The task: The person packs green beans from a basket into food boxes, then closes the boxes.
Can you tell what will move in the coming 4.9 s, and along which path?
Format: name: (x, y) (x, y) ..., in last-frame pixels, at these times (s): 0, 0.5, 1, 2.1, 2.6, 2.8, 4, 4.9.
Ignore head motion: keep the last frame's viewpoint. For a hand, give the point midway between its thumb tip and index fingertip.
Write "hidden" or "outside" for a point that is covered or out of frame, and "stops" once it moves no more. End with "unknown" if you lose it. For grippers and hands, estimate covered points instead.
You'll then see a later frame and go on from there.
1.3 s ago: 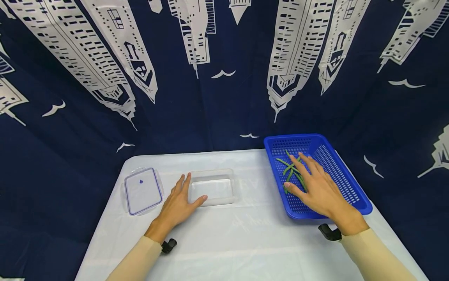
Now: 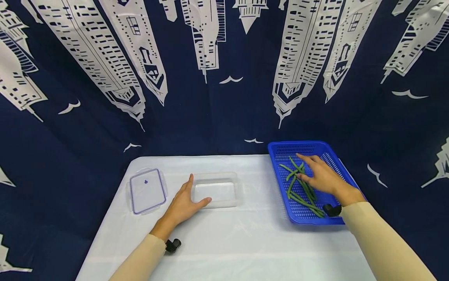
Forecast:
green bean: (298, 169) (298, 169) (298, 169) (299, 169) (299, 165) (299, 164) (269, 162) (240, 171)
right hand: (301, 164) (302, 165) (300, 167) (303, 168) (302, 163) (301, 162) (271, 161) (244, 170)

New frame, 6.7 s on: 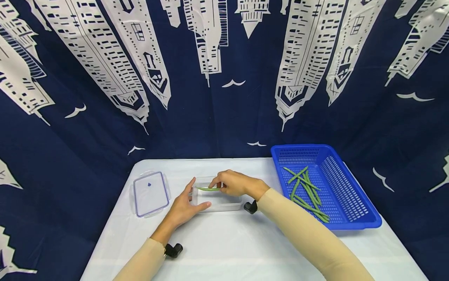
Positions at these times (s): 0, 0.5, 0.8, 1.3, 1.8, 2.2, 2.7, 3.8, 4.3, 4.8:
green bean: (216, 189) (214, 193) (215, 196) (217, 202) stops
right hand: (220, 189) (220, 192) (221, 192) (224, 191) (228, 188) (236, 186) (248, 180) (279, 171) (292, 170) (296, 173)

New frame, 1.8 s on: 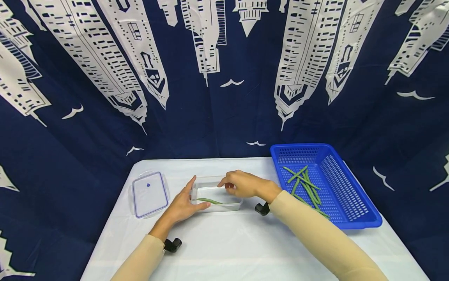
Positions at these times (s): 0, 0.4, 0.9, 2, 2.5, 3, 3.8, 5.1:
right hand: (228, 189) (235, 186) (248, 180) (278, 171) (292, 169) (296, 173) (298, 178) (301, 176)

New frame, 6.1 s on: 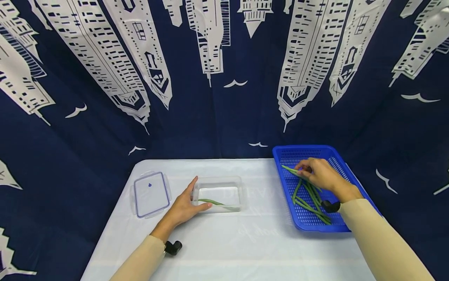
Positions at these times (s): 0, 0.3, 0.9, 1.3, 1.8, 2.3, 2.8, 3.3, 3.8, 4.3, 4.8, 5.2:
green bean: (299, 173) (293, 171) (284, 170) (273, 170) (258, 173) (245, 174) (233, 177) (222, 181) (219, 187) (218, 192) (220, 201) (220, 201)
right hand: (301, 171) (293, 171) (285, 169) (274, 170) (260, 172) (247, 174) (235, 177) (224, 181) (220, 187) stops

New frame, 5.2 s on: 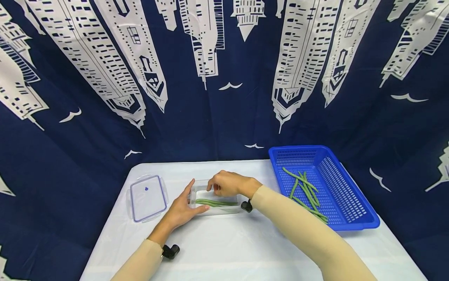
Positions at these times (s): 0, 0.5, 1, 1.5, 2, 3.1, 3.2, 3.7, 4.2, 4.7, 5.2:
right hand: (217, 192) (225, 187) (244, 182) (266, 175) (286, 172) (298, 177) (298, 178) (299, 180) (302, 178) (302, 174) (302, 172)

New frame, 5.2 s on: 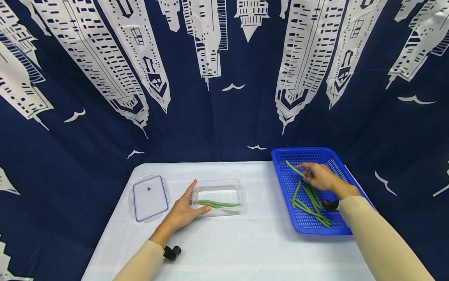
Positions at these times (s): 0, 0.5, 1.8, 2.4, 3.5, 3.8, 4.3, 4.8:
green bean: (303, 176) (299, 172) (269, 173) (253, 175) (227, 182) (221, 185) (216, 189) (214, 193)
right hand: (305, 174) (302, 172) (272, 173) (256, 176) (230, 183) (226, 185) (220, 190) (219, 193)

